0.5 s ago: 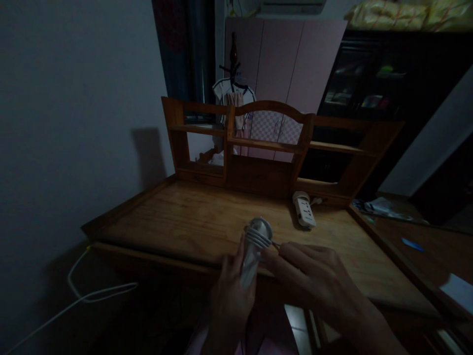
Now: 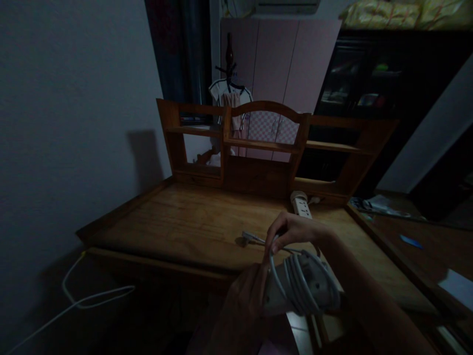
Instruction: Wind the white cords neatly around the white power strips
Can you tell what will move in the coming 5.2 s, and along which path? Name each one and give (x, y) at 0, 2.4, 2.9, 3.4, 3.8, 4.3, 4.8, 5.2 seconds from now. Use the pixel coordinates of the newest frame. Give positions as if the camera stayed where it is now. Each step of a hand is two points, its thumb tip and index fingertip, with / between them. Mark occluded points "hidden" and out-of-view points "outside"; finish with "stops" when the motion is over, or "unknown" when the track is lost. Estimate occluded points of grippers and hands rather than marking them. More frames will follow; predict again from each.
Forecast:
white power strip with blue sockets and cord: (297, 286) (270, 327) (305, 318) (255, 261) (231, 264) (271, 279) (302, 314) (301, 299)
left hand: (266, 295)/(268, 256) (296, 315)/(293, 292) (303, 343)/(298, 308) (270, 281)/(248, 260) (239, 257)/(238, 255) (292, 291)/(282, 273) (277, 298)/(274, 283) (285, 324)/(283, 277)
right hand: (276, 253)/(268, 251) (272, 293)/(280, 300) (281, 265)/(277, 258) (265, 253)/(271, 262) (266, 252)/(275, 257) (265, 264)/(275, 276) (256, 272)/(279, 276) (263, 266)/(274, 275)

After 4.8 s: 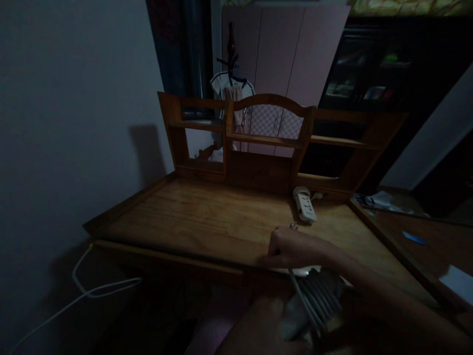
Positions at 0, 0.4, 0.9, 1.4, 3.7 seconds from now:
white power strip with blue sockets and cord: (307, 306) (306, 291) (256, 264) (249, 258) (258, 253)
left hand: (282, 290)/(278, 276) (290, 315)/(287, 270) (272, 267)/(256, 251) (259, 252)/(258, 254) (269, 258)/(268, 257)
right hand: (261, 265)/(283, 269) (269, 259)/(279, 268) (267, 247)/(263, 251) (260, 244)/(261, 241) (267, 254)/(273, 221)

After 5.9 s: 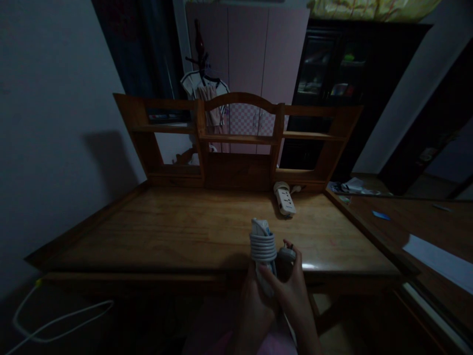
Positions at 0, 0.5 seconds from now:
white power strip with blue sockets and cord: (265, 265) (300, 230)
left hand: (277, 279)/(270, 267) (278, 284)/(259, 247)
right hand: (264, 264)/(286, 242) (297, 219)/(319, 206)

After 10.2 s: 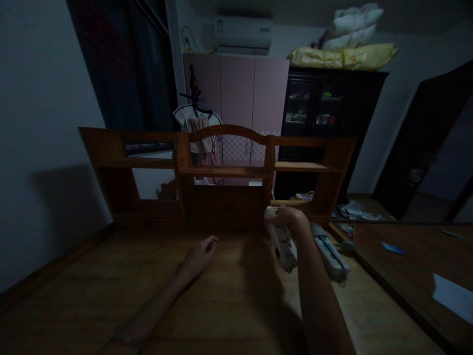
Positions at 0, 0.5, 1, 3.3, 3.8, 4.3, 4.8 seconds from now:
cream-white power strip with cord: (282, 240) (248, 232) (234, 235) (238, 232) (247, 201) (223, 217) (210, 231)
left hand: (217, 244)/(220, 244) (220, 243)/(215, 222) (227, 254)/(226, 240) (206, 236)/(209, 242) (221, 245)/(221, 233) (235, 270)/(240, 241) (234, 268)/(237, 254)
right hand: (266, 219)/(276, 219) (233, 232)/(238, 202) (221, 247)/(214, 204) (230, 248)/(232, 224) (238, 212)/(237, 180) (216, 227)/(218, 197) (202, 243)/(202, 214)

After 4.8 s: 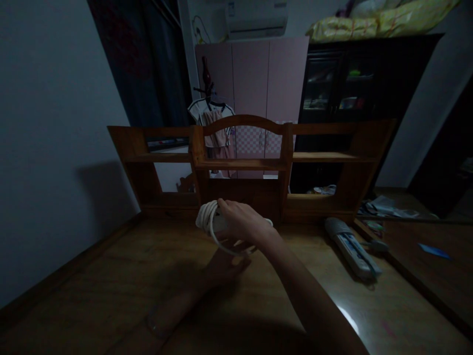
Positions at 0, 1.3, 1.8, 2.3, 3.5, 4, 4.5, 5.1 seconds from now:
cream-white power strip with cord: (225, 224) (242, 226) (232, 235) (236, 229) (238, 227) (224, 229) (235, 219) (242, 216)
right hand: (219, 235)/(217, 206) (229, 237)/(221, 194) (217, 248)/(210, 203) (221, 237)/(216, 201) (235, 243)/(234, 223) (219, 248)/(220, 226) (227, 233)/(229, 212) (239, 229)/(240, 213)

